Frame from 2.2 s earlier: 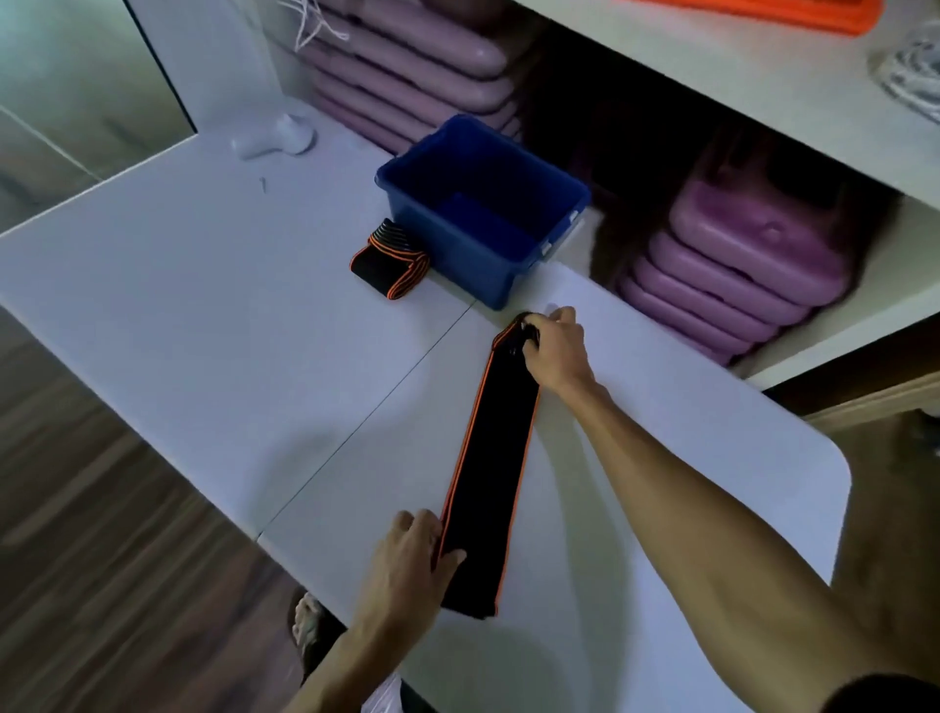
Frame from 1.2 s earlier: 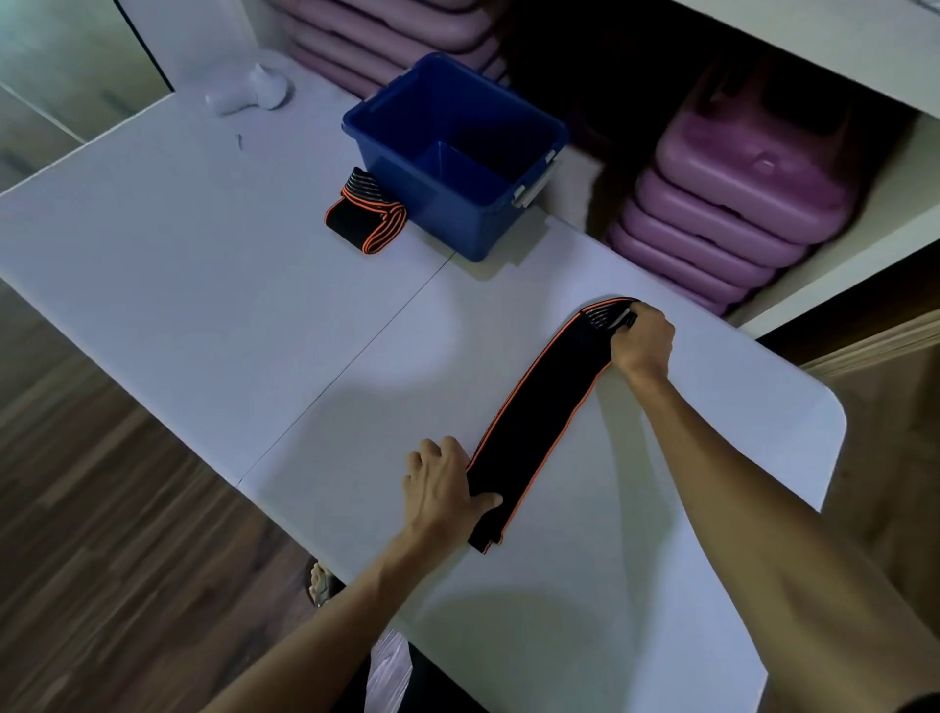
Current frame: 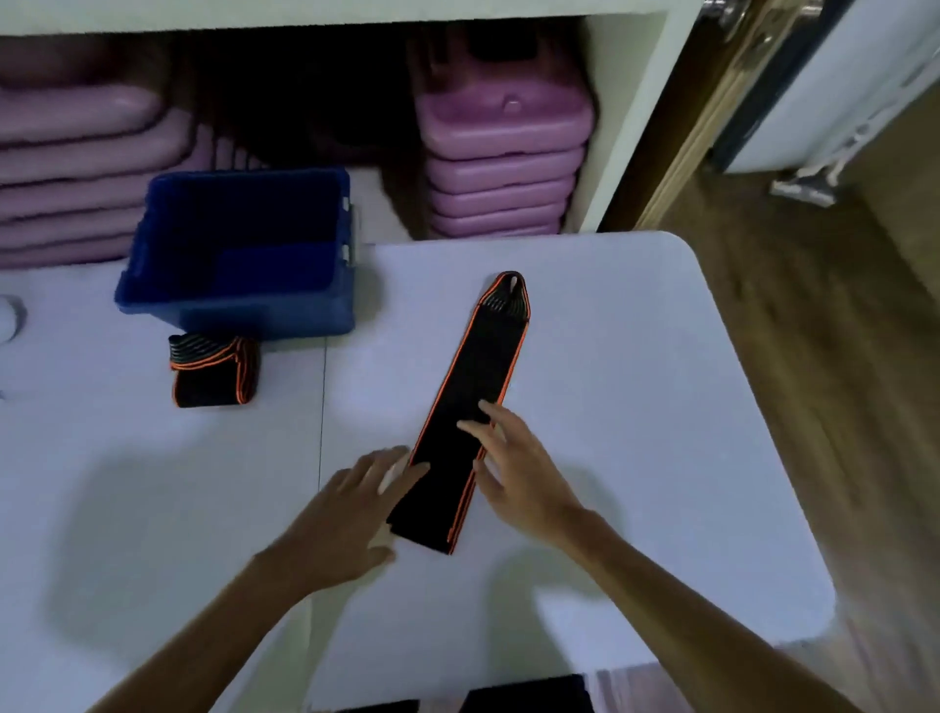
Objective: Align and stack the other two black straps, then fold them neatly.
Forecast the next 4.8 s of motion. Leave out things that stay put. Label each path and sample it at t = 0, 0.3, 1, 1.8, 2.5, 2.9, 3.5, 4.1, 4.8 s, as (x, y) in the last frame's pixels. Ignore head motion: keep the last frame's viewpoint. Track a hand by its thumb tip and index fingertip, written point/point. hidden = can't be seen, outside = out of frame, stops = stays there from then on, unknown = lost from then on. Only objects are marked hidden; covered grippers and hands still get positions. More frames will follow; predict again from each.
black straps with orange edges: (464, 412) (460, 410) (462, 406) (480, 393) (484, 398) (484, 400) (487, 393) (483, 407) (482, 406)
left hand: (402, 554)/(424, 459) (394, 535)/(421, 495) (409, 501)/(436, 471) (440, 452)/(452, 440) (456, 435)/(470, 403) (449, 436)/(479, 412) (443, 469)/(470, 428) (467, 407)/(443, 434) (470, 417)/(437, 389)
right hand: (479, 460)/(464, 422) (423, 557)/(439, 500) (447, 515)/(453, 483) (483, 472)/(475, 434) (490, 459)/(501, 413) (492, 478)/(485, 427) (486, 476)/(489, 448) (507, 419)/(512, 411) (499, 413)/(517, 407)

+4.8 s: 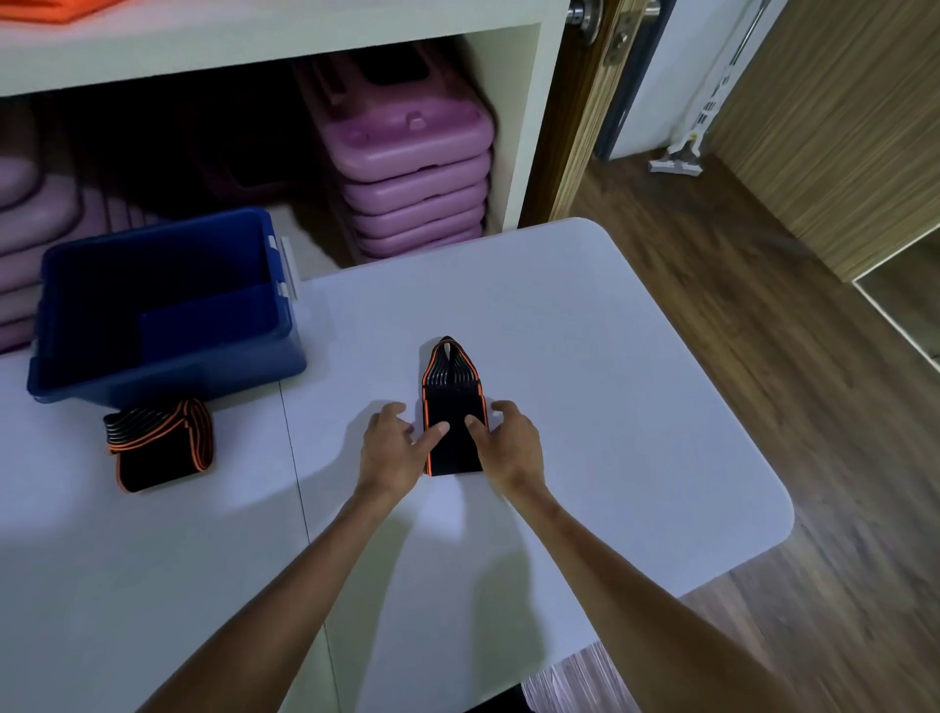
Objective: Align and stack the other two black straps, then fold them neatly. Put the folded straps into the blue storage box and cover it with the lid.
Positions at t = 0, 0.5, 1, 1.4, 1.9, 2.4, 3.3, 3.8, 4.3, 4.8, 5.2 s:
black straps with orange edges: (454, 412) (455, 410) (453, 425) (447, 443) (465, 457) (472, 464) (369, 416) (138, 305) (134, 328) stops
left hand: (446, 424)/(406, 406) (427, 415)/(415, 380) (428, 412)/(429, 399) (404, 443)/(417, 420) (431, 469)/(432, 430) (431, 433)/(423, 438) (343, 398)/(331, 371) (96, 281)/(76, 254) (46, 306)/(30, 270) (27, 389)/(49, 384) (120, 417)/(137, 438)
right hand: (472, 414)/(486, 405) (477, 411)/(478, 373) (473, 418)/(461, 400) (463, 413)/(447, 400) (487, 431)/(460, 418) (486, 432)/(466, 422) (386, 390)/(380, 382) (145, 264)/(151, 277) (180, 308)/(168, 308) (117, 286)/(126, 281) (165, 394)/(180, 426)

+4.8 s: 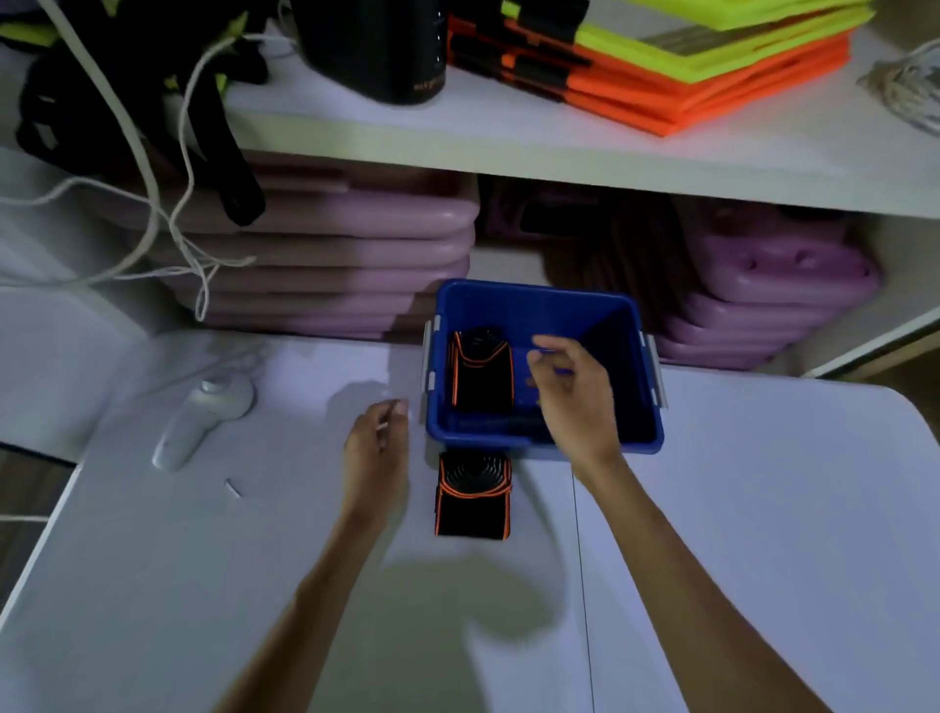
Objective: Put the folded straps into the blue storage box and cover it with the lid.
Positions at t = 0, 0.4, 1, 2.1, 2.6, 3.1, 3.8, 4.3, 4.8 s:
black straps with orange edges: (473, 495) (477, 497) (499, 545) (540, 371) (572, 371) (572, 371) hidden hidden hidden
left hand: (400, 407)/(405, 403) (456, 461)/(452, 481) (480, 546)/(479, 524) (452, 366)/(441, 315) (481, 324)/(456, 289) unknown
right hand: (533, 354)/(530, 346) (524, 467)/(514, 497) (515, 527)/(528, 507) (563, 360)/(554, 361) (604, 309)/(592, 327) unknown

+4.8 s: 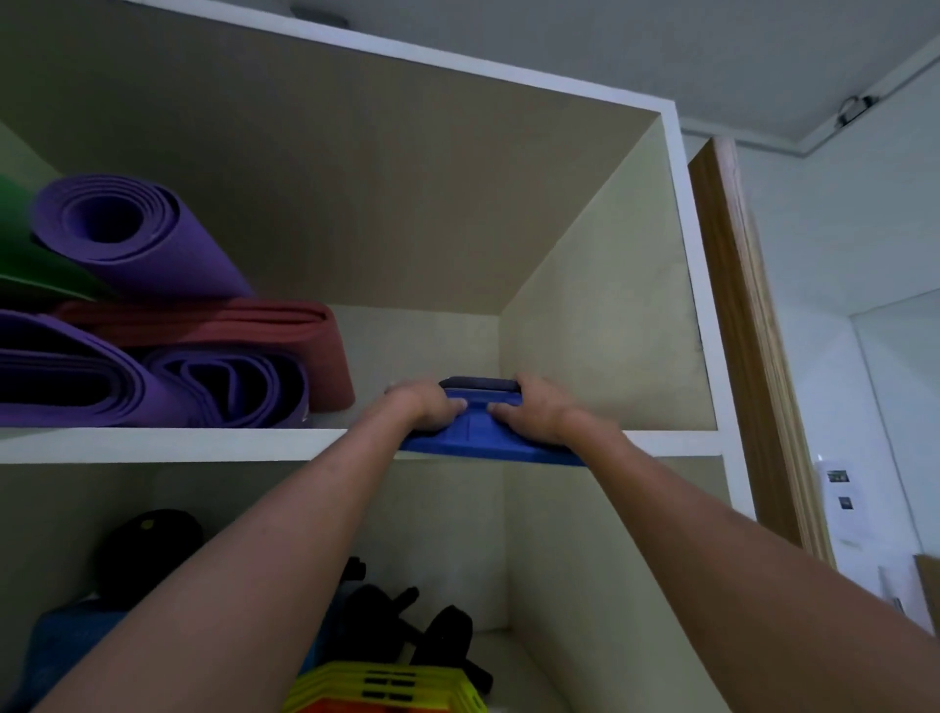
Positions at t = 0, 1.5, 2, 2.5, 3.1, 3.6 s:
blue storage box lid: (482, 429) outside outside outside outside outside
left hand: (462, 397)/(429, 400) outside outside outside outside outside
right hand: (486, 403)/(510, 397) outside outside outside outside outside

